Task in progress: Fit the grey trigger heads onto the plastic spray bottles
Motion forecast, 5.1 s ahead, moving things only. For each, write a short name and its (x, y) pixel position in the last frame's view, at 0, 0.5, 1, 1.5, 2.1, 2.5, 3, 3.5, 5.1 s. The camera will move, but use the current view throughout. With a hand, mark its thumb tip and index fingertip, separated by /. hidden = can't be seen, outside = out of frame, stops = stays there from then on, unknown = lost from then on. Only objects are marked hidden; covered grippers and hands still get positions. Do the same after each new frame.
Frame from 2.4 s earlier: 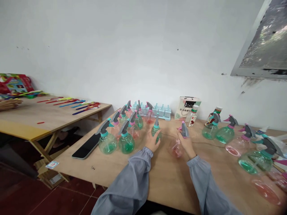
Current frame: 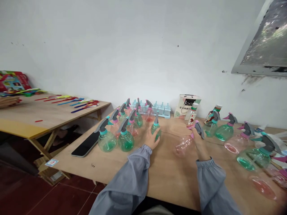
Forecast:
pink spray bottle with grey trigger: (187, 142) (210, 148) (215, 142) (219, 136) stops
green spray bottle with grey trigger: (156, 130) (155, 129) (156, 129) (155, 128) (172, 142) (173, 142) (173, 144) (175, 145) hidden
pink spray bottle with grey trigger: (149, 113) (149, 113) (149, 113) (149, 113) (149, 113) (149, 113) (149, 112) (153, 127) (149, 133)
left hand: (158, 137)/(160, 128) (158, 137)/(160, 128) (158, 137)/(160, 128) (158, 137)/(160, 128) (171, 153)/(174, 142) (158, 123)/(156, 117) (156, 115)/(154, 110) (158, 134)/(159, 128) (154, 140)/(154, 135)
right hand: (190, 125)/(190, 127) (205, 136)/(211, 135) unknown

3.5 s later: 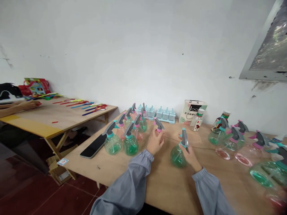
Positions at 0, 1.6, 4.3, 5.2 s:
green spray bottle with grey trigger: (179, 152) hidden (245, 165) (245, 165)
pink spray bottle with grey trigger: (158, 133) (153, 138) (159, 140) (175, 155)
left hand: (162, 140)/(163, 133) (158, 145)/(158, 141) (162, 150)/(163, 143) (131, 139)/(123, 135)

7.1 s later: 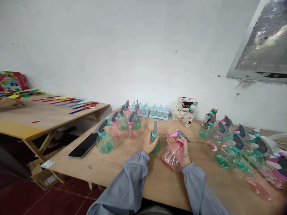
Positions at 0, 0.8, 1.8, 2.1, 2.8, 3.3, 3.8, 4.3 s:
pink spray bottle with grey trigger: (174, 154) (173, 156) (171, 158) (170, 157) (170, 160) (169, 160) (169, 158) (173, 153)
left hand: (158, 136)/(156, 136) (158, 136)/(156, 135) (158, 136)/(156, 136) (159, 137)/(155, 132) (159, 137)/(157, 133) (159, 136)/(157, 131) stops
right hand: (179, 136)/(175, 134) (178, 137)/(173, 136) (175, 139)/(170, 137) (176, 138)/(171, 139) (175, 139)/(170, 138) (175, 142)/(172, 143) (177, 139)/(173, 140) (180, 136)/(175, 139)

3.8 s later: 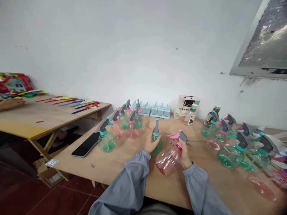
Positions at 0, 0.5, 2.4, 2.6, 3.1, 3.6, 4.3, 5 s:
pink spray bottle with grey trigger: (171, 157) (174, 153) hidden (255, 178) stops
green spray bottle with grey trigger: (157, 140) (157, 140) (159, 142) (164, 146) (167, 148) (166, 153) (169, 151) (170, 149)
pink spray bottle with grey trigger: (132, 128) (132, 128) (132, 128) (132, 128) (132, 127) (137, 127) (154, 134) (154, 133)
left hand: (160, 136)/(157, 128) (160, 136)/(157, 128) (161, 139)/(157, 129) (164, 144)/(162, 132) (142, 129)/(134, 123) (142, 131)/(135, 124) (159, 138)/(152, 130) (159, 138)/(152, 130)

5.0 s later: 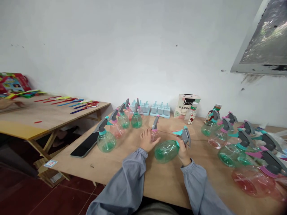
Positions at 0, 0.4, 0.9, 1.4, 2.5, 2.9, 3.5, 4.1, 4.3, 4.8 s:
green spray bottle with grey trigger: (170, 149) (173, 148) (184, 143) (183, 142) (196, 125) stops
pink spray bottle with grey trigger: (154, 133) (154, 133) (154, 133) (154, 132) (156, 133) (169, 142) (170, 148) (173, 148) stops
green spray bottle with grey trigger: (136, 119) (136, 119) (136, 119) (136, 119) (136, 119) (136, 119) (137, 117) (151, 133) stops
left hand: (158, 137)/(152, 129) (158, 138)/(151, 129) (158, 137)/(151, 129) (158, 137)/(152, 129) (161, 139)/(154, 129) (164, 143)/(163, 133) (145, 119)/(142, 114) (155, 138)/(156, 131) stops
right hand: (176, 136)/(173, 136) (179, 134)/(176, 134) (182, 132)/(183, 131) (176, 148)/(191, 138) (186, 131)/(195, 129) (165, 136)/(171, 126) (168, 137)/(171, 128) unknown

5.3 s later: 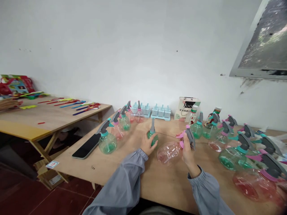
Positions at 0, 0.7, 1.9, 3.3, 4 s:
pink spray bottle with grey trigger: (176, 150) (180, 152) (202, 138) stops
green spray bottle with grey trigger: (152, 134) (153, 135) (154, 135) (172, 149) (173, 154)
pink spray bottle with grey trigger: (139, 114) (139, 114) (139, 114) (143, 121) (145, 136)
left hand: (156, 141)/(156, 134) (156, 141)/(156, 134) (158, 142)/(158, 135) (149, 122)/(146, 113) (149, 136)/(151, 130)

